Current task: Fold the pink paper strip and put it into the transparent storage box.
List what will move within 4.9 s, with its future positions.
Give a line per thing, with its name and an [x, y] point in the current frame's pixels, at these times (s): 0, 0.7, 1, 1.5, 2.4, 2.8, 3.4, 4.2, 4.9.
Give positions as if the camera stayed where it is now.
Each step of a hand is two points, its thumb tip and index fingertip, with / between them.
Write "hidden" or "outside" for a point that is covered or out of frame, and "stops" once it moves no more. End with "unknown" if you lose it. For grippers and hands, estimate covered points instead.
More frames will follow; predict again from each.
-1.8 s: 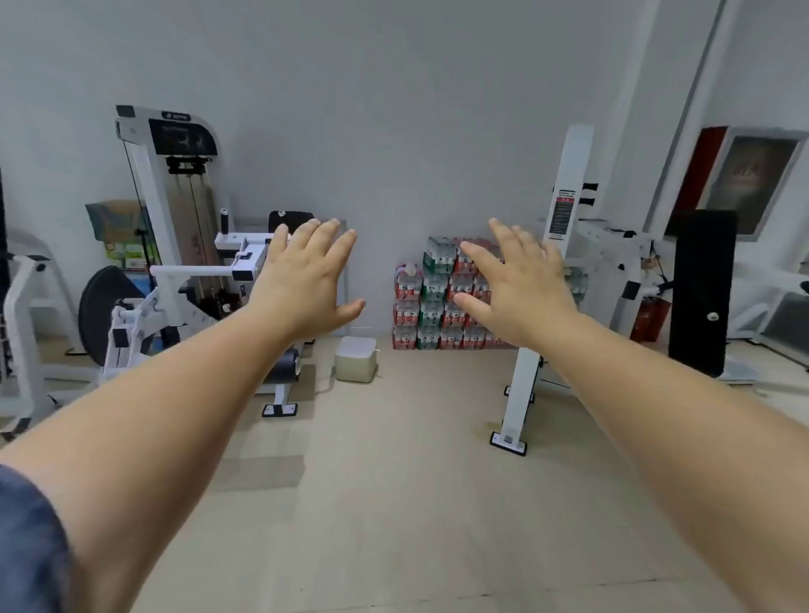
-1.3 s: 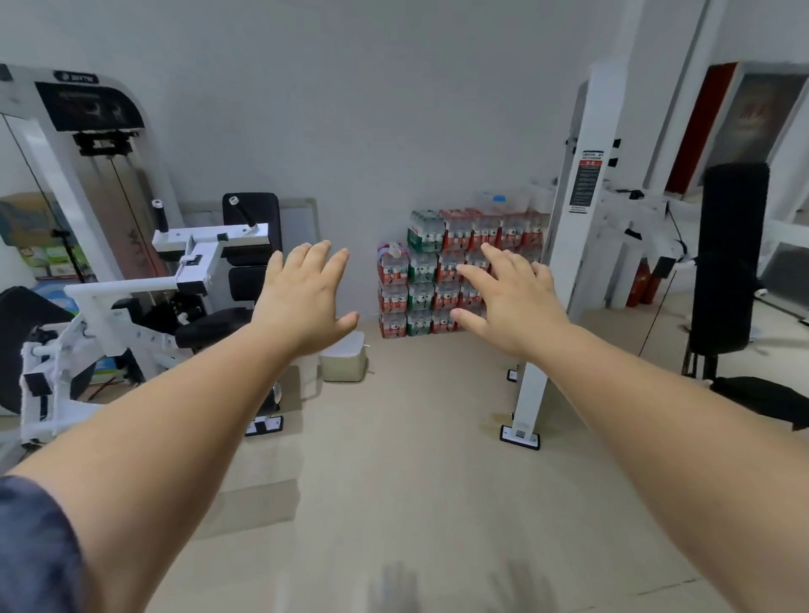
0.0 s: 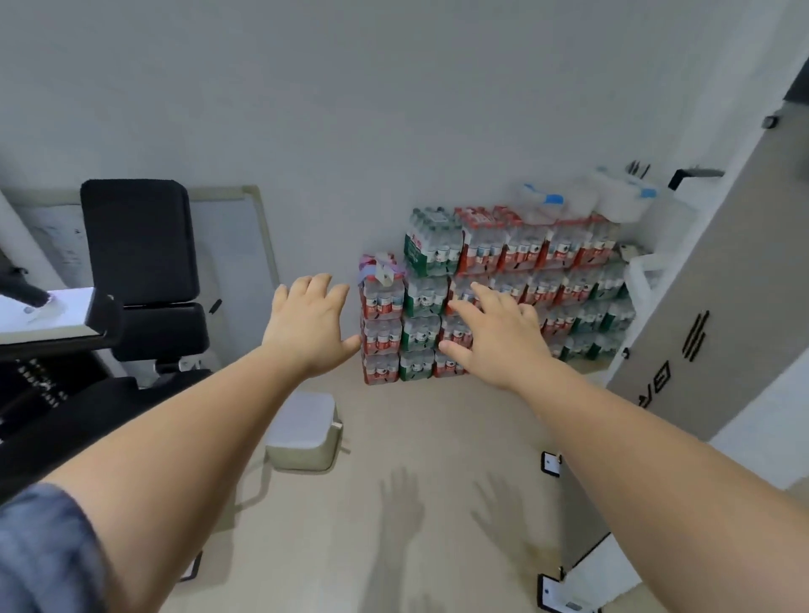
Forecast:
pink paper strip: [382, 269] [382, 269] [382, 269] [382, 269] [382, 269] [381, 264] [382, 226] [464, 196] [488, 226]
left hand: [362, 332]/[343, 284] [398, 256]/[383, 236] [385, 246]/[373, 234] [383, 238]/[375, 233] [388, 269]/[387, 262] [387, 264]/[386, 259] [385, 206]/[387, 206] [470, 177]/[473, 172] [486, 207]/[487, 206]
right hand: [442, 338]/[452, 297] [437, 254]/[442, 241] [415, 244]/[420, 236] [401, 241]/[406, 240] [393, 270]/[400, 273] [394, 262]/[400, 264] [395, 212]/[389, 211] [477, 178]/[478, 171] [494, 212]/[493, 211]

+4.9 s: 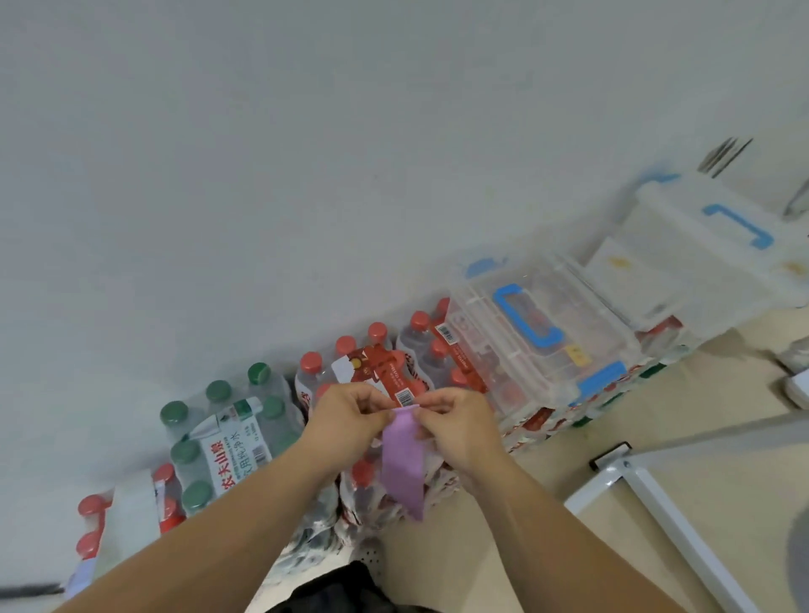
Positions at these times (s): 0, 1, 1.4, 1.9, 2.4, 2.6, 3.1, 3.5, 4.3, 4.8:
pink paper strip: [403, 463] [404, 398] [402, 407] stops
off-white paper strip: [130, 525] [130, 525] [130, 525] [130, 525] [130, 525] [130, 525] [130, 525] [125, 564] outside outside
left hand: [391, 414]/[394, 416] [385, 387]/[385, 356] [388, 390]/[375, 346] [231, 467]/[192, 432] outside outside/[19, 585] [99, 506]/[109, 477] [110, 498]/[131, 475] outside outside
right hand: [419, 415]/[414, 405] [390, 343]/[394, 329] [402, 384]/[386, 349] [277, 420]/[268, 377] [80, 592]/[69, 540] [99, 570]/[105, 519] [140, 519]/[134, 481] [140, 524]/[135, 480] [28, 582]/[22, 576] [251, 585]/[248, 582]

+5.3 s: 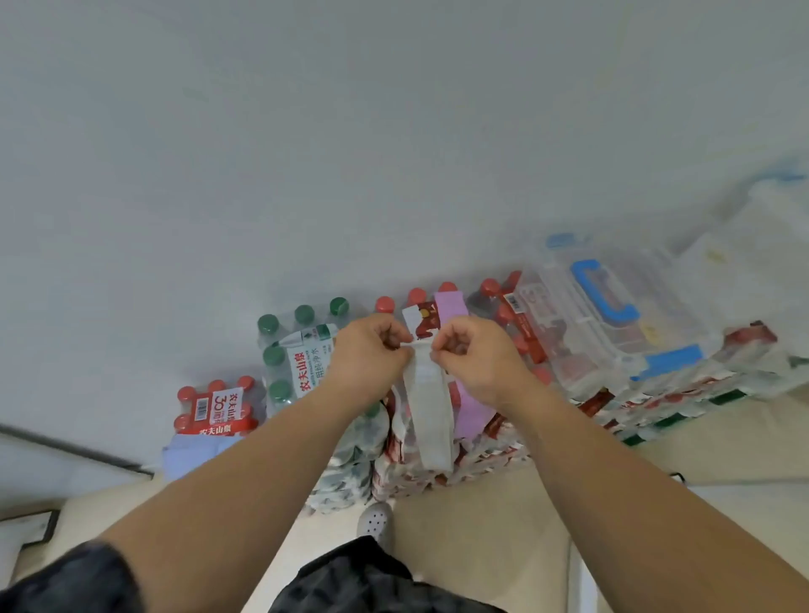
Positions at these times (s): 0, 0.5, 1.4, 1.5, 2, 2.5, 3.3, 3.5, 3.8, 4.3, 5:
off-white paper strip: [430, 404] [430, 361] [427, 353] stops
light blue paper strip: [198, 454] [198, 454] [198, 454] [198, 454] [198, 454] [198, 454] [198, 454] [175, 451] [157, 454] [105, 464] [129, 439]
left hand: [406, 353]/[412, 343] [401, 298]/[407, 296] [420, 333]/[403, 297] [422, 337]/[404, 301] [378, 352]/[352, 320] [164, 446]/[148, 421] [158, 460]/[154, 430] [164, 453]/[165, 434] [148, 457]/[149, 458] [104, 460]/[96, 475] [132, 435]/[136, 439]
right hand: [435, 355]/[435, 352] [425, 307]/[421, 296] [421, 321]/[420, 287] [426, 327]/[426, 291] [393, 321]/[388, 288] [189, 415]/[191, 386] [172, 467]/[167, 437] [175, 465]/[168, 435] [176, 468]/[172, 439] [132, 441]/[135, 418] [183, 408]/[181, 422]

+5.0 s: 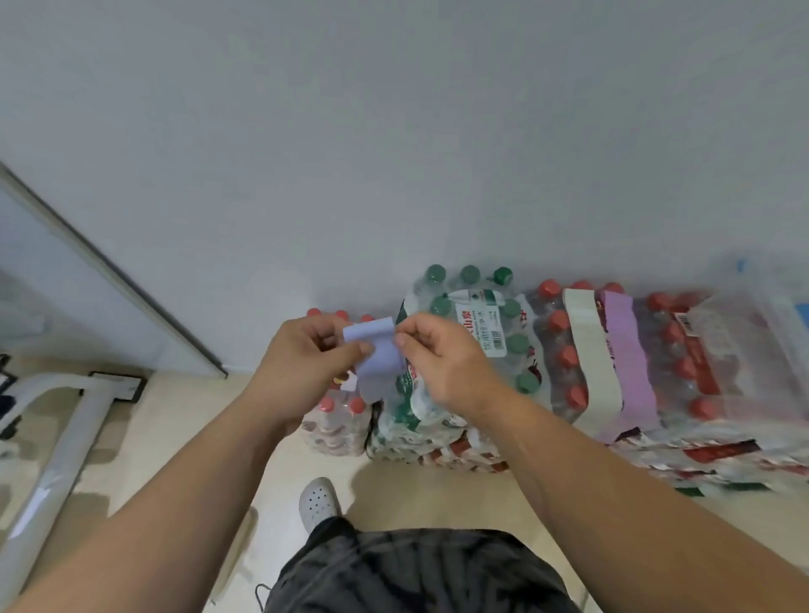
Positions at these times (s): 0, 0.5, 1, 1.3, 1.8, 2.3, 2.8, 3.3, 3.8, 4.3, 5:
pink paper strip: [631, 364] [631, 364] [631, 364] [631, 364] [631, 364] [631, 364] [631, 364] [635, 360] [714, 352] outside outside
light blue paper strip: [377, 354] [538, 443] [489, 375] [494, 361] [494, 352] [480, 349] stops
left hand: [365, 349]/[358, 354] [541, 387]/[525, 391] [493, 323]/[477, 330] [488, 289]/[481, 294] [481, 281]/[476, 268] [561, 297]/[556, 296] [609, 288]/[599, 279] [620, 295]/[623, 297] [718, 305]/[730, 303] [804, 383]/outside outside
right hand: [400, 337]/[397, 350] [557, 372]/[551, 380] [511, 321]/[511, 326] [507, 293]/[509, 297] [500, 289]/[511, 280] [621, 301]/[613, 296] [634, 298]/[622, 296] [643, 294]/[642, 298] [751, 320]/[751, 317] outside outside

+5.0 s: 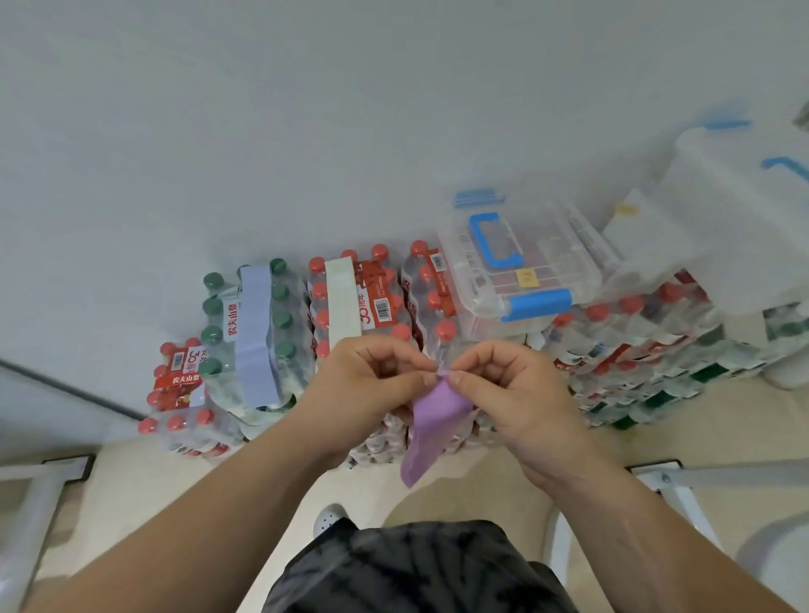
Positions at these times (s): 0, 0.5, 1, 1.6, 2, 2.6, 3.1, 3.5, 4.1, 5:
pink paper strip: [434, 423] [442, 440] [438, 413] [450, 441] [448, 417] [448, 415] [447, 432] [452, 417] [452, 428] [458, 415]
left hand: [429, 377]/[433, 373] [434, 385]/[435, 385] [426, 376]/[432, 375] [435, 392]/[440, 382] [439, 386]/[444, 377] [441, 379]/[447, 371] [437, 377]/[442, 373] [434, 383]/[441, 373] [437, 381]/[447, 368] [449, 377]/[453, 364]
right hand: [445, 377]/[447, 375] [449, 386]/[452, 381] [439, 381]/[437, 363] [447, 385]/[444, 374] [453, 383]/[448, 376] [458, 373]/[455, 368] [455, 380]/[453, 375] [448, 382]/[452, 374] [456, 376]/[453, 366] [464, 371]/[466, 359]

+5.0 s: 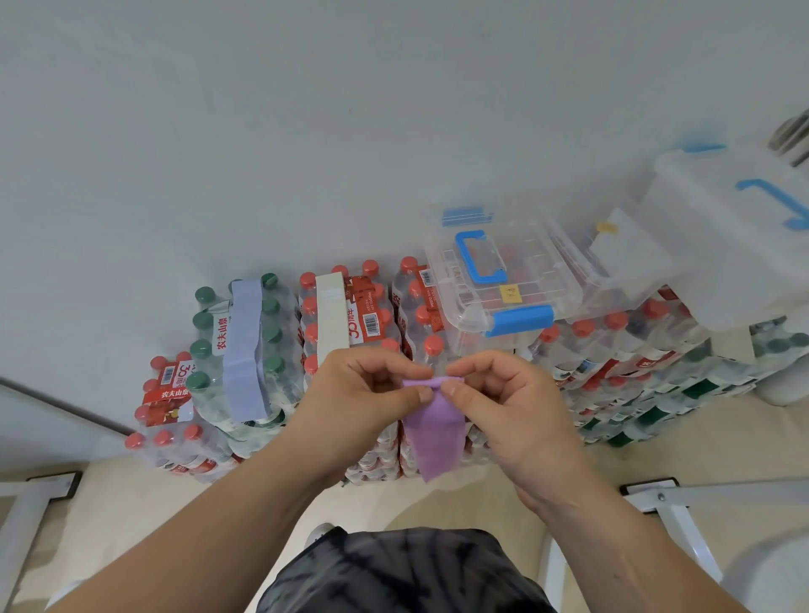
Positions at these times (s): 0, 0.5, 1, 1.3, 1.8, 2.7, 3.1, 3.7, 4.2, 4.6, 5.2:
pink paper strip: [435, 427] [438, 419] [444, 418] [438, 404] [440, 388] [443, 397] [446, 387] [448, 400] [454, 396] [438, 391] [366, 370]
left hand: [426, 390]/[431, 377] [432, 376]/[437, 362] [437, 373]/[446, 363] [426, 350]/[436, 340] [429, 336]/[447, 328] [436, 347]/[443, 334] [441, 352]/[449, 334] [437, 355]/[445, 338] [441, 350]/[449, 338] [429, 358]/[439, 339] [360, 333]/[362, 317]
right hand: [442, 384]/[443, 372] [451, 367]/[463, 362] [458, 370]/[457, 358] [450, 372]/[456, 336] [456, 356]/[449, 338] [460, 345]/[467, 318] [460, 342]/[472, 331] [467, 344]/[476, 342] [463, 349]/[480, 350] [458, 348]/[467, 352] [385, 332]/[393, 336]

